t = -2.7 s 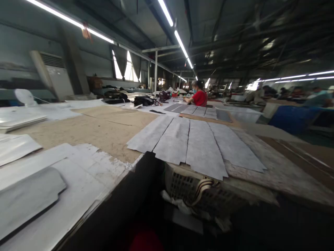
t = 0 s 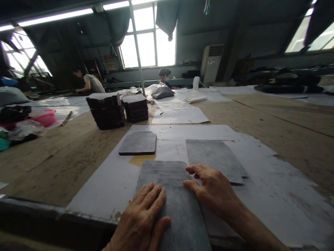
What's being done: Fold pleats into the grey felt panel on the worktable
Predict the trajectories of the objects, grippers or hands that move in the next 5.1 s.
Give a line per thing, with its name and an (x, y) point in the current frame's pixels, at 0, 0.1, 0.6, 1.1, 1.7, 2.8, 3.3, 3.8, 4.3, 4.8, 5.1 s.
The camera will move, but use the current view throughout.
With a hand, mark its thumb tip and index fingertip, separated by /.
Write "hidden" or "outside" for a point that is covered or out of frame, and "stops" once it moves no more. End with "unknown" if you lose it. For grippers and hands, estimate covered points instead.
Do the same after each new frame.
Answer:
fanned stack of grey felt panels: (171, 208) (171, 208) (170, 211) (170, 206) (171, 211) (195, 188) hidden hidden (237, 167) (223, 156) (219, 165)
notched grey felt pieces: (214, 158) (214, 158) (214, 158) (214, 158) (214, 158) (214, 158) (210, 165) (216, 171) (169, 141) (171, 139) (171, 139)
right hand: (188, 181)/(185, 173) (185, 182)/(180, 175) (184, 192)/(180, 191) (186, 187)/(186, 188) (183, 193)/(191, 189) (223, 205)/(213, 195) unknown

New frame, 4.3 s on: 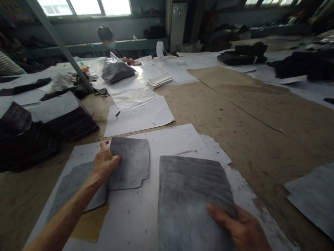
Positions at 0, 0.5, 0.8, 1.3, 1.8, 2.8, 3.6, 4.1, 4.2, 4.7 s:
fanned stack of grey felt panels: (196, 208) (180, 211) (177, 215) (178, 210) (181, 207) (180, 204) (181, 202) (181, 204) stops
left hand: (122, 154)/(110, 141) (136, 225)/(123, 203) (138, 239)/(130, 215) (146, 195)/(141, 187) (152, 191)/(147, 183) (153, 182)/(152, 188) (153, 185)/(154, 174) (154, 185)/(153, 181) (154, 182)/(153, 182) (154, 180)/(153, 182)
right hand: (204, 195)/(199, 196) (177, 206)/(175, 177) (168, 242)/(160, 203) (195, 186)/(195, 170) (194, 187)/(191, 170) (189, 174)/(191, 178) (189, 175)/(188, 170) (190, 176)/(191, 177) stops

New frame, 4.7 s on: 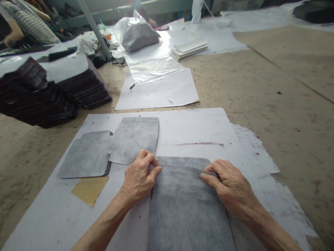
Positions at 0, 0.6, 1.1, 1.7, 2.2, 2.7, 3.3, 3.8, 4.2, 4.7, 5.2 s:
fanned stack of grey felt panels: (187, 205) (187, 209) (186, 226) (187, 228) (187, 234) (188, 237) (187, 234) (186, 231) (185, 229) (186, 227) (186, 227)
left hand: (158, 166)/(157, 167) (157, 168)/(156, 171) (164, 237)/(162, 204) outside/(169, 245) (158, 225)/(158, 204) (157, 225)/(158, 202) (151, 215)/(147, 229) (153, 217)/(148, 230) (152, 218)/(148, 216) (152, 215)/(149, 215) (152, 211)/(142, 226)
right hand: (204, 173)/(206, 176) (203, 174)/(208, 179) (207, 231)/(200, 204) outside/(193, 246) (215, 225)/(216, 221) (219, 230)/(217, 234) (221, 226)/(227, 242) (219, 224)/(229, 244) (222, 225)/(225, 228) (216, 219)/(227, 228) (218, 220)/(229, 240)

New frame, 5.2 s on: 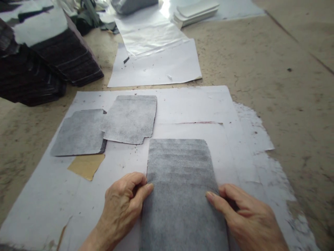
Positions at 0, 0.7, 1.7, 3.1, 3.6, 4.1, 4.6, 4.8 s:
fanned stack of grey felt panels: (181, 195) (180, 192) (180, 192) (180, 191) stops
left hand: (149, 184)/(140, 195) (148, 182)/(153, 166) (150, 178)/(142, 188) (149, 178)/(151, 168) (150, 181)/(143, 189) (149, 181)/(141, 189) (147, 181)/(143, 173) (148, 176)/(149, 156)
right hand: (211, 189)/(219, 205) (214, 187)/(206, 167) (210, 186)/(221, 202) (210, 182)/(209, 173) (207, 187)/(214, 197) (211, 187)/(222, 202) (211, 185)/(218, 175) (211, 170)/(207, 157)

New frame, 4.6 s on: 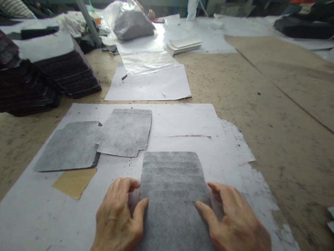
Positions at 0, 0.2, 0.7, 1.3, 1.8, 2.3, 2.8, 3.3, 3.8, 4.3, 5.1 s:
fanned stack of grey felt panels: (173, 204) (172, 204) (173, 203) (174, 201) (174, 200) (172, 200) (174, 201) (174, 201) (173, 199) (173, 199) (174, 194)
left hand: (140, 196)/(137, 188) (141, 190)/(143, 169) (148, 185)/(138, 190) (143, 201)/(134, 212) (142, 199)/(133, 212) (140, 200)/(134, 190) (148, 179)/(151, 164) (146, 198)/(138, 199) (144, 174)/(147, 167) (145, 169)/(143, 175) (146, 168)/(148, 158)
right hand: (203, 198)/(209, 187) (202, 182)/(198, 169) (195, 179)/(205, 185) (201, 198)/(213, 216) (202, 197)/(214, 215) (207, 194)/(214, 191) (197, 175)/(193, 166) (196, 173)/(193, 167) (198, 174)/(194, 164) (196, 176)/(194, 164) (203, 170)/(199, 159)

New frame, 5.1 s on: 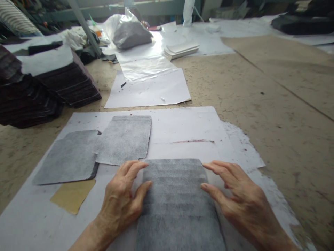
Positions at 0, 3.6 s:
fanned stack of grey felt panels: (176, 208) (179, 215)
left hand: (146, 178)/(148, 167) (143, 203)/(143, 180)
right hand: (207, 180)/(202, 167) (216, 204)/(211, 186)

